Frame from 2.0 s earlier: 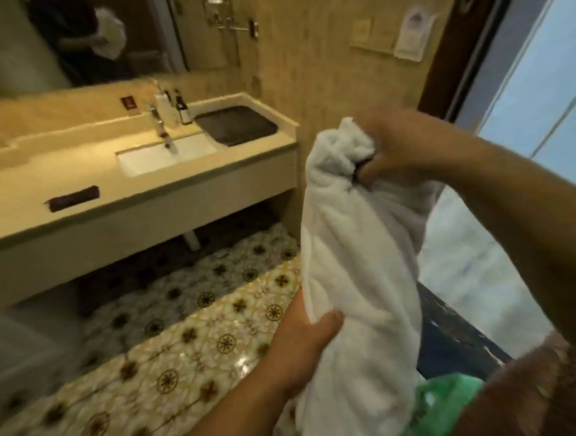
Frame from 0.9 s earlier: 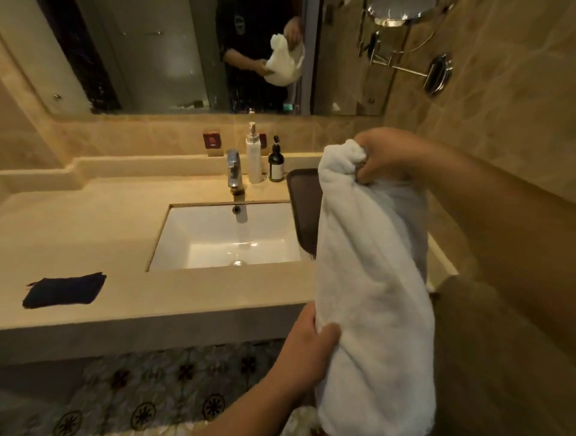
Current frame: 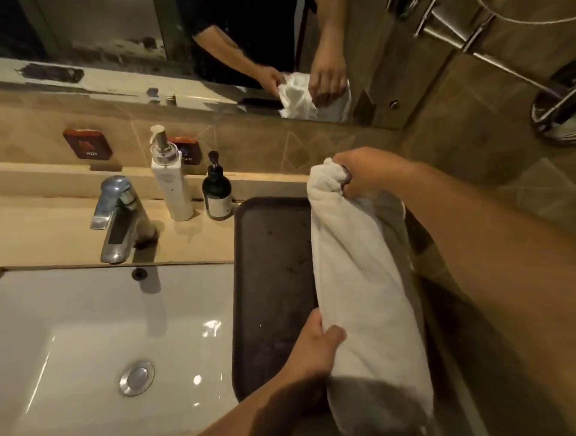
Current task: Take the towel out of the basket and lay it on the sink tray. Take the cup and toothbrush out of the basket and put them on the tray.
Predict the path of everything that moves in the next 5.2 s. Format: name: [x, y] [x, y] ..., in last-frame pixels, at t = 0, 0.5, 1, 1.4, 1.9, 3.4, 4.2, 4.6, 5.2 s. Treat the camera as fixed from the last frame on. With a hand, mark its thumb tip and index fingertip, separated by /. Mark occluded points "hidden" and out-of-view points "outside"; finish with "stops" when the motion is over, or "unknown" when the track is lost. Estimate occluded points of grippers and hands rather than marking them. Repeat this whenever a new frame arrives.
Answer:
white towel: [369, 301] [353, 288] [355, 286] [356, 288] [346, 283] [350, 277] [350, 277] [350, 277] hidden
left hand: [339, 333]/[343, 315] [333, 308]/[324, 292] [354, 311]/[333, 281] [365, 316]/[340, 281] [334, 244]/[328, 221] [165, 374]/[146, 329] outside unknown
right hand: [340, 193]/[336, 176] [335, 202]/[331, 186] [330, 248]/[336, 224] [338, 247]/[343, 225] [345, 254]/[344, 233] [222, 363]/[238, 294] outside unknown

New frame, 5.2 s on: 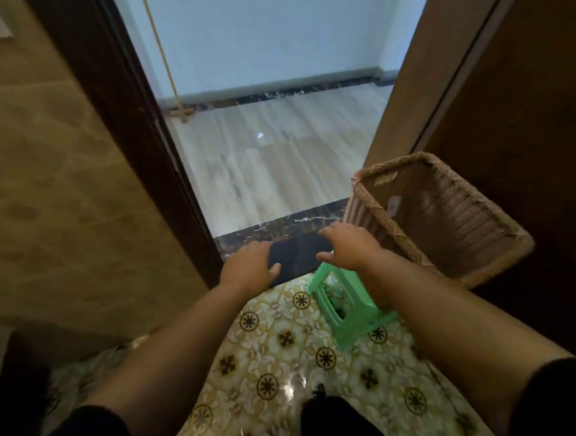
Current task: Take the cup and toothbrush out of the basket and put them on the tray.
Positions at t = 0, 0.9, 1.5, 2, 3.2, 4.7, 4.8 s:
clear plastic cup: hidden [407, 210] [368, 234] [371, 230] [406, 207] outside outside
clear plastic cup: hidden [417, 223] [388, 231] [391, 231] [420, 208] outside outside
wrapped toothbrush: hidden [410, 208] [392, 219] [394, 219] [421, 194] outside outside
left hand: [279, 262]/[271, 244] [420, 213]/[405, 209] [382, 238]/[354, 236] [379, 239]/[355, 237] [421, 212]/[390, 201] outside outside
right hand: [315, 253]/[319, 230] [421, 225]/[421, 215] [386, 241]/[395, 221] [390, 239]/[392, 222] [418, 217]/[421, 196] outside outside

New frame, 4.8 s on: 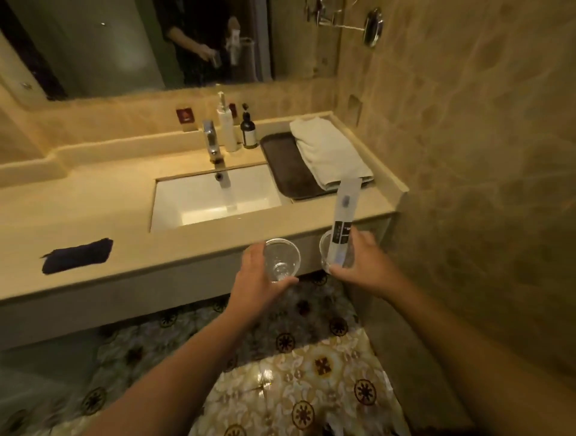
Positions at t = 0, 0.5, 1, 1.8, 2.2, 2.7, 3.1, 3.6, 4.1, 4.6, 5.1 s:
clear plastic cup: [281, 261] [273, 157] [274, 142] [273, 146] [272, 145] stops
clear plastic cup: [336, 251] [309, 151] [291, 135] stops
wrapped toothbrush: [343, 225] [313, 128] [293, 117] [290, 122] [289, 125] [290, 116] [297, 142] [296, 169] stops
left hand: [298, 279]/[268, 241] [286, 162]/[264, 142] [283, 143]/[267, 130] [281, 145]/[264, 133] [281, 144]/[261, 132] [279, 138]/[260, 128] [294, 156]/[296, 156] [297, 177]/[296, 177] [303, 185]/[300, 180] [311, 189]/[304, 182] [311, 184]/[301, 178]
right hand: [325, 266]/[335, 233] [303, 154]/[312, 137] [286, 135]/[293, 123] [287, 128]/[293, 123] [288, 119]/[289, 119] [289, 113]/[291, 116] [297, 136]/[299, 135] [296, 167]/[297, 168] [294, 168]/[295, 166] [295, 169]/[294, 167] [294, 164]/[294, 164]

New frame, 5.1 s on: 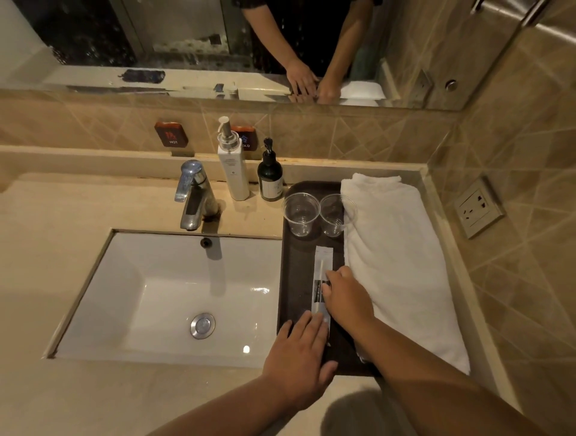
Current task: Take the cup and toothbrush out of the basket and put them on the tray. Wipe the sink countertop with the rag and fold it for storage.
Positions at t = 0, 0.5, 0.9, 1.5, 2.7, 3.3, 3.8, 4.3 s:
dark blue rag: hidden outside outside outside outside outside [31, 184] outside
left hand: [338, 359]/[327, 318] [270, 292]/[263, 277] [234, 287]/[226, 280] [158, 349]/[157, 313] outside outside outside outside
right hand: [324, 279]/[325, 270] [303, 287]/[310, 284] [278, 285]/[289, 287] [206, 351]/[231, 310] outside outside [24, 191]/[25, 181] outside

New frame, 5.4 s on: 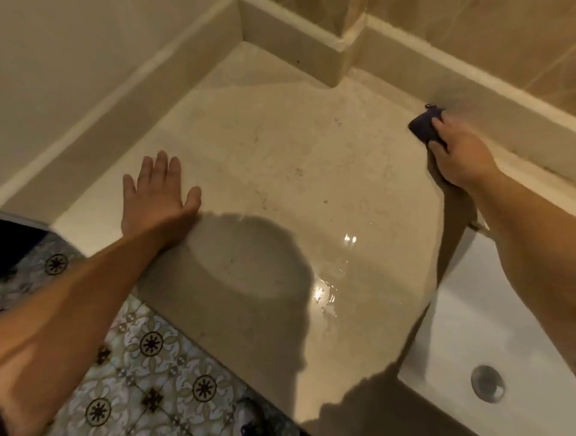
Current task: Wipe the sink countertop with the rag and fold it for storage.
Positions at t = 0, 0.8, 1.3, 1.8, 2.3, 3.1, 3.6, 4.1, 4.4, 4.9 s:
dark blue rag: [432, 129] outside [471, 205] [399, 181] [261, 418] hidden hidden [367, 297] [310, 321] [312, 324]
right hand: [434, 139]/[438, 118] outside/[250, 407] [482, 178]/[473, 162] [394, 195]/[399, 174] [263, 430]/[246, 395] unknown

